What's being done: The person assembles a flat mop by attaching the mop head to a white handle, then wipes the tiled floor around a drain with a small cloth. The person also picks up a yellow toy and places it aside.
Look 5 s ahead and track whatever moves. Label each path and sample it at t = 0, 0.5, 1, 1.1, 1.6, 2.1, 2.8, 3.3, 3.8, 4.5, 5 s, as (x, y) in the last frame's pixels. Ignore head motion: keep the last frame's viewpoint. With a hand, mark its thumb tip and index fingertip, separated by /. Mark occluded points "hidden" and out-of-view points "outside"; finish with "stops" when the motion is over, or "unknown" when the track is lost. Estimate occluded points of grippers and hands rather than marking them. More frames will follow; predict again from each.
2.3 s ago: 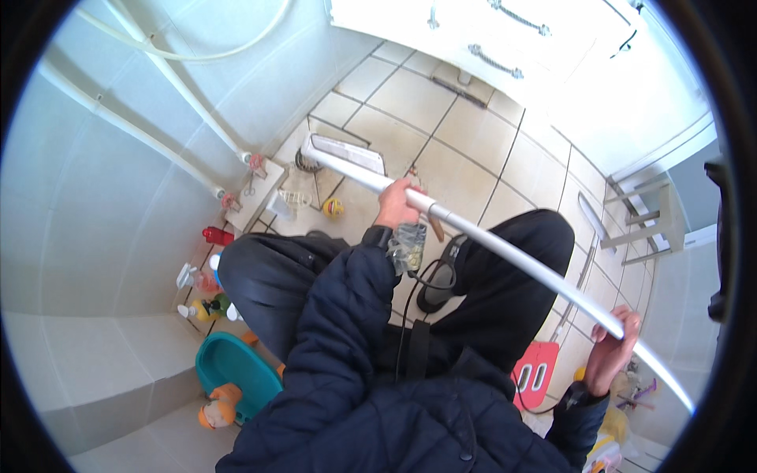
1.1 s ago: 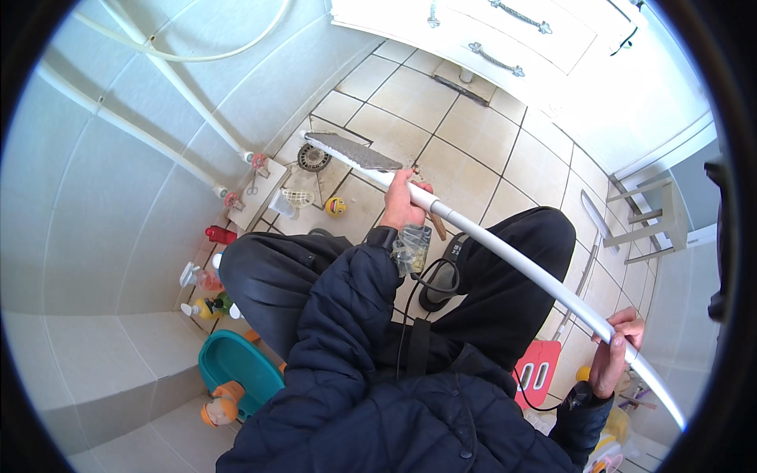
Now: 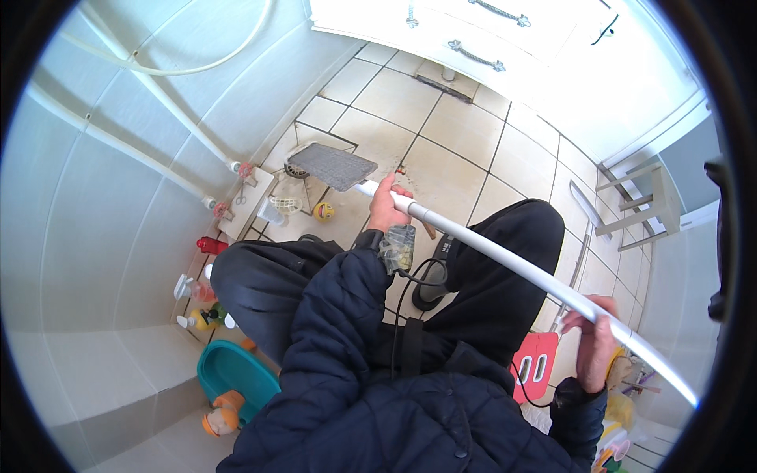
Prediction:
flat mop with white handle: (433, 220) (457, 214) (496, 206) (504, 197) (521, 170) (504, 165) (494, 151) (490, 149) (486, 163) stops
left hand: (390, 171)/(389, 183) (408, 175)/(411, 183) (448, 180)/(453, 188) (450, 183)/(454, 191) (275, 131)/(285, 131) (287, 146)/(292, 145) (316, 136)/(317, 140) (319, 139)/(318, 143) (316, 142)/(316, 147) (307, 148)/(308, 154) (304, 150)/(305, 154)
right hand: (604, 313)/(587, 304) (529, 263)/(533, 242) (520, 227)/(529, 214) (529, 221)/(537, 206) (547, 191)/(553, 180) (523, 186)/(531, 179) (504, 168)/(512, 166) (501, 167)/(508, 166) (496, 183)/(501, 180) (492, 185)/(495, 181) (422, 232)/(431, 226)

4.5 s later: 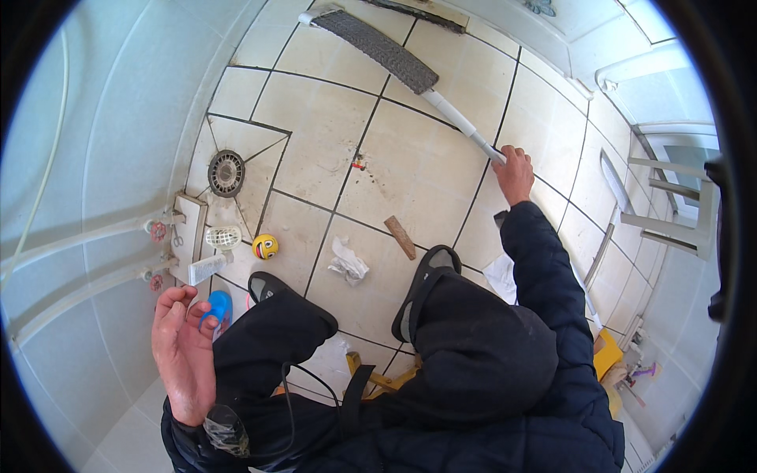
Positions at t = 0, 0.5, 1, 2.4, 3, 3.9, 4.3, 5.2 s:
brown wooden comb: (400, 236) (397, 227) (447, 200) stops
crumpled white wipe: (348, 261) (348, 261) (348, 261) (349, 170) (337, 149) (346, 148) (272, 182) (293, 226)
yellow smiley ball: (265, 246) (265, 246) (265, 246) (265, 246) (265, 246) (265, 246) (265, 246) (251, 257)
left hand: (171, 305)/(182, 290) (165, 335)/(175, 314) (129, 399)/(132, 364) (168, 418)/(170, 416) (157, 408)/(162, 401) (160, 408)/(160, 406) (160, 410)/(158, 408) (163, 415)/(159, 411)
right hand: (498, 160)/(503, 154) (400, 235)/(412, 225) (450, 193)/(460, 193) (359, 175)/(369, 164) (346, 154)/(350, 144) (352, 149)/(352, 140) (289, 182)/(290, 174) (256, 268)/(254, 247)

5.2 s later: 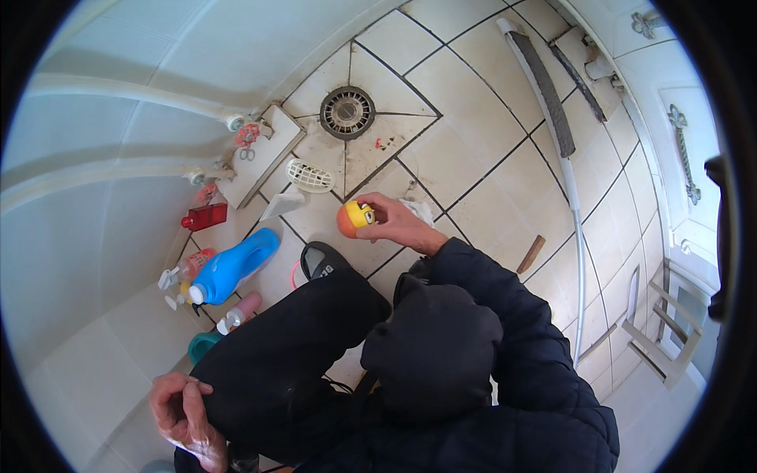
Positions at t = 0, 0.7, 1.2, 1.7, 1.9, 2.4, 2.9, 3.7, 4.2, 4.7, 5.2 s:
crumpled white wipe: (419, 210) (415, 210) (412, 210) (408, 208) (374, 242) (393, 190) (378, 151) (346, 132) (389, 146) (380, 125) (337, 146)
yellow smiley ball: (356, 219) (302, 432) (222, 417) (216, 404) (214, 401) (203, 395) (197, 396) (196, 398) (193, 396) stops
left hand: (186, 386)/(183, 381) (325, 433)/(275, 409) (260, 430)/(195, 391) (253, 422)/(184, 378) (250, 419)/(183, 375) (236, 413)/(172, 371) (226, 414)/(165, 373) (222, 413)/(161, 377) (219, 413)/(161, 376) (216, 409)/(161, 376) (213, 407)/(160, 374)
right hand: (360, 235)/(355, 207) (385, 402)/(351, 333) (422, 206)/(424, 192) (416, 212)/(412, 208) (383, 252)/(375, 250) (408, 208)/(400, 204) (383, 168)/(379, 167) (354, 148)/(353, 146) (408, 158)/(407, 147) (382, 125)/(386, 124) (353, 150)/(351, 144)

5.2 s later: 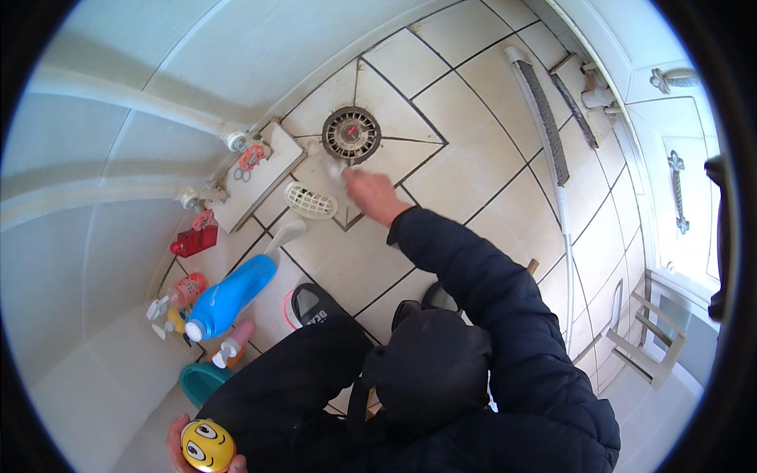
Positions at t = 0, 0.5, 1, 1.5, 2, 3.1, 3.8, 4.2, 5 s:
crumpled white wipe: (338, 169) (427, 114) (351, 162) (310, 159) (358, 142) (358, 155) stops
white plastic lattice soap dish: (311, 201) (311, 201) (311, 201) (311, 201) (311, 201) (269, 197) (260, 170) stops
white squeeze tube: (287, 233) (287, 233) (287, 233) (287, 233) (287, 233) (287, 233) (287, 233) (252, 223) (209, 195)
left hand: (235, 457)/(169, 425) (235, 453)/(174, 427) (237, 455)/(169, 424) (238, 455)/(171, 425) (240, 459)/(171, 428) (249, 463)/(176, 432) stops
right hand: (354, 174)/(352, 167) (418, 136)/(420, 132) (357, 183)/(355, 175) (321, 171)/(318, 167) (369, 155)/(367, 147) (289, 207)/(284, 182) (312, 220)/(287, 203) (269, 229)/(262, 214) (227, 205)/(230, 192)

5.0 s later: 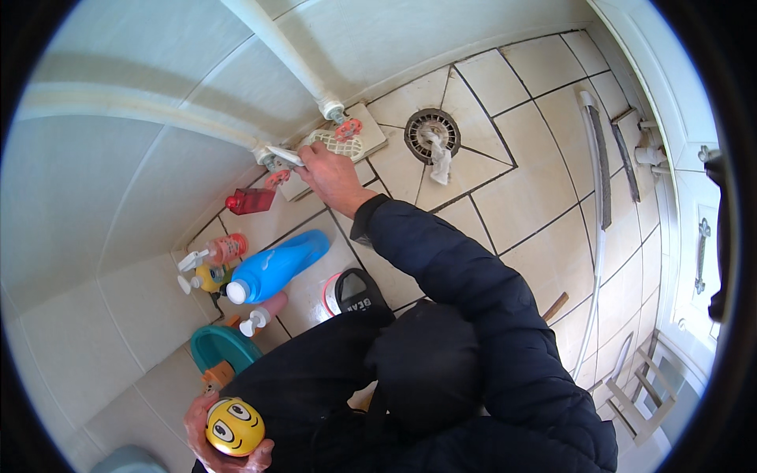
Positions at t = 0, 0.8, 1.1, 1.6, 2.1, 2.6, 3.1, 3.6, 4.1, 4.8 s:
crumpled white wipe: (439, 157) (428, 147) (478, 117) (495, 76) (396, 100) (392, 113) (395, 120) (342, 233) (384, 223) (465, 151)
yellow smiley ball: (234, 427) (238, 427) (233, 413) (228, 394) (227, 394) (229, 400) (231, 404) (235, 411) stops
left hand: (269, 445)/(194, 404) (272, 440)/(204, 402) (264, 428)/(198, 389) (261, 416)/(194, 373) (263, 416)/(197, 373) (262, 417)/(198, 377) (266, 422)/(194, 379) (268, 430)/(194, 385) (267, 429)/(193, 388) (268, 426)/(202, 385)
right hand: (298, 171)/(304, 160) (433, 160)/(437, 152) (484, 121)/(490, 118) (495, 93)/(499, 85) (401, 123)/(395, 115) (410, 117)/(404, 113) (406, 138)/(399, 135) (359, 232)/(355, 230) (396, 227)/(393, 222) (463, 157)/(463, 143)

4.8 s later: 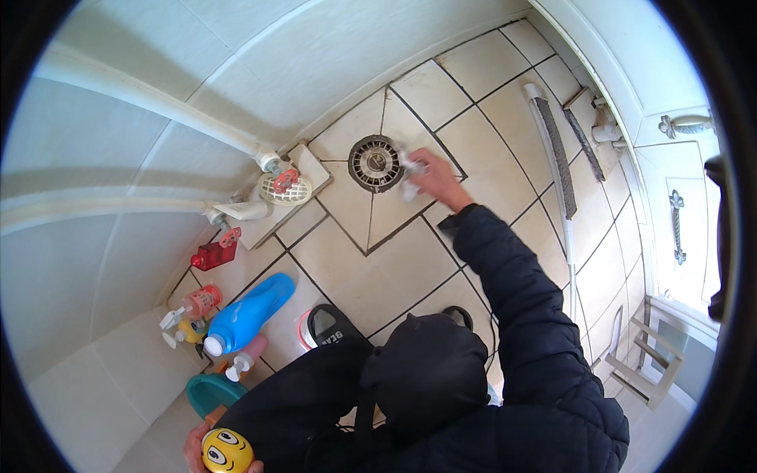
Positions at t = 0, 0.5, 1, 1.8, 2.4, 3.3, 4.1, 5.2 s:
crumpled white wipe: (410, 171) (382, 184) (399, 185) (405, 199) (386, 148) (455, 133) (490, 143) (401, 141)
right hand: (411, 177)/(410, 163) (389, 183)/(387, 173) (403, 194)/(407, 182) (412, 203)/(411, 192) (397, 149)/(397, 143) (454, 135)/(461, 130) (481, 143)/(487, 140) (404, 147)/(403, 136)

